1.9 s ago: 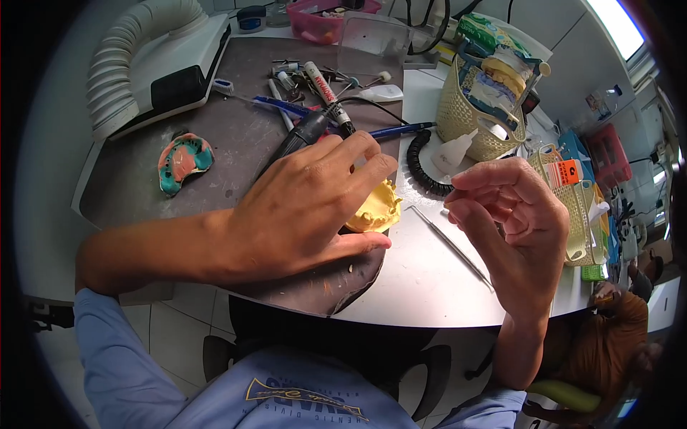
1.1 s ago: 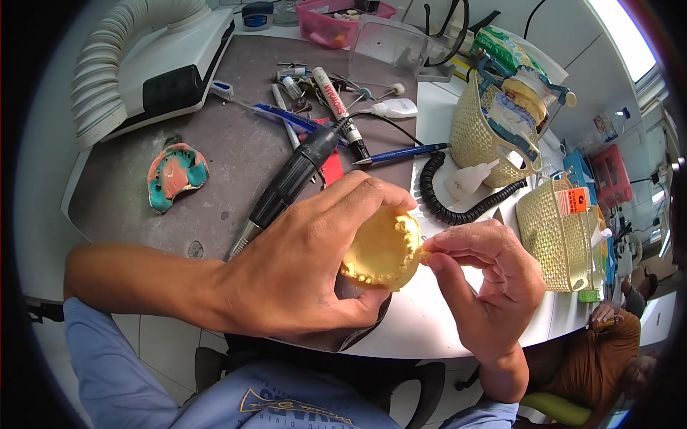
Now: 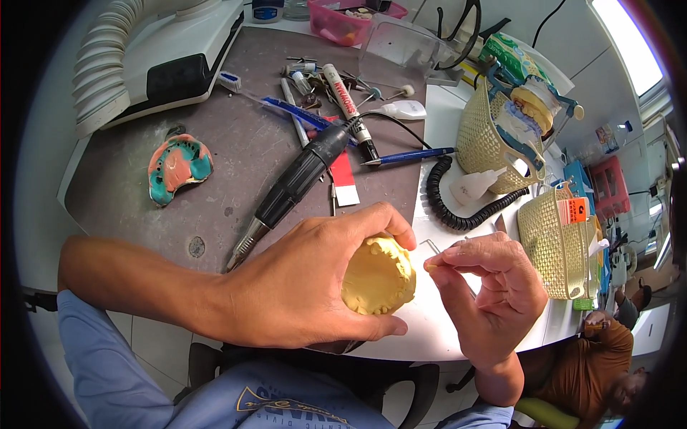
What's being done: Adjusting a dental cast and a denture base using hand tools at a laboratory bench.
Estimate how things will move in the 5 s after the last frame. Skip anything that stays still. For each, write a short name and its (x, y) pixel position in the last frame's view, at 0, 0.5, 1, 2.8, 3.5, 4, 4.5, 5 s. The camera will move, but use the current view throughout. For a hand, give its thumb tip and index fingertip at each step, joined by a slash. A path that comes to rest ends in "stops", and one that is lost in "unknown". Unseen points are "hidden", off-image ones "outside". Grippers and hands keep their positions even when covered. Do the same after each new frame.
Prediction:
small yellow tooth fragment: (430, 267) (416, 265) (412, 264) (415, 267) (415, 270) stops
left hand: (399, 326)/(405, 248) (382, 279)/(399, 255) (376, 275)/(396, 256) (373, 284)/(395, 258) stops
right hand: (431, 269)/(450, 253) (421, 265)/(431, 246) (418, 268)/(427, 249) (420, 269)/(425, 259) stops

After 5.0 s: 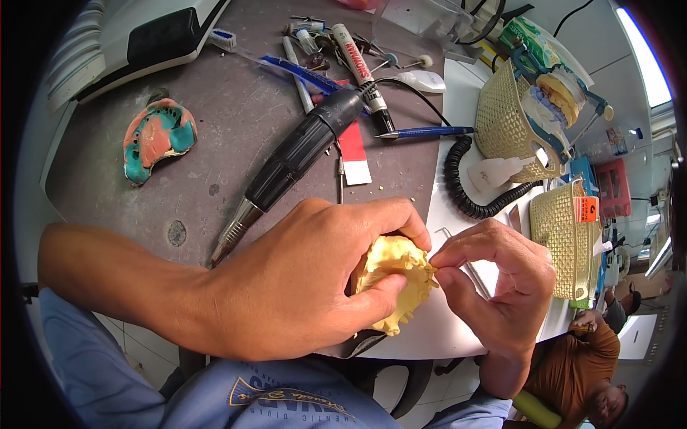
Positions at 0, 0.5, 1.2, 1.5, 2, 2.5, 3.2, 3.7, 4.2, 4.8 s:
yellow dental cast: (396, 282) (397, 263) (402, 275) (406, 295) (411, 310) (408, 290) (387, 278) (386, 283) stops
left hand: (387, 283)/(411, 250) (386, 273)/(421, 241) (418, 294)/(437, 240) (424, 304)/(455, 261) (442, 301)/(467, 277) (422, 288)/(464, 256) (397, 277)/(409, 238) (410, 285)/(421, 233) (411, 288)/(418, 234) (415, 291)/(421, 235)
right hand: (437, 270)/(444, 259) (443, 273)/(454, 257) (443, 277)/(468, 268) (442, 290)/(474, 279) (438, 299)/(469, 293) (439, 296)/(467, 281) (434, 269)/(443, 262) (438, 271)/(443, 262) (437, 273)/(441, 267) (435, 276)/(440, 270)

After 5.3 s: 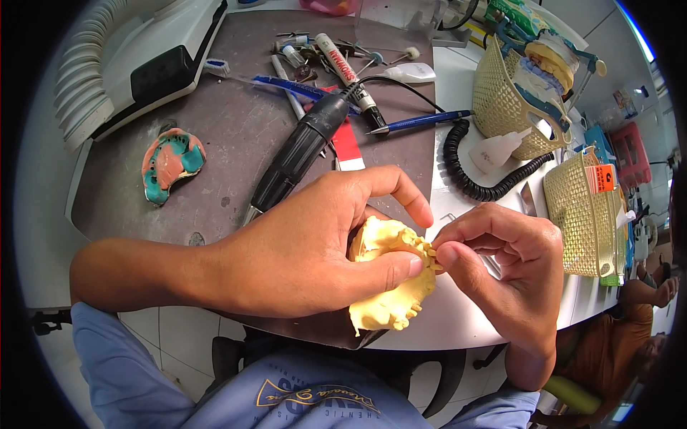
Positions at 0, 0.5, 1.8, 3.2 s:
yellow dental cast: (391, 275) (396, 274) (394, 273) (384, 261)
left hand: (421, 273)/(425, 225) (413, 271)/(416, 234) (409, 272)/(412, 235) (418, 252)/(414, 229)
right hand: (445, 250)/(445, 248) (445, 242)/(444, 243) (437, 247)/(440, 244) (553, 207)/(552, 194)

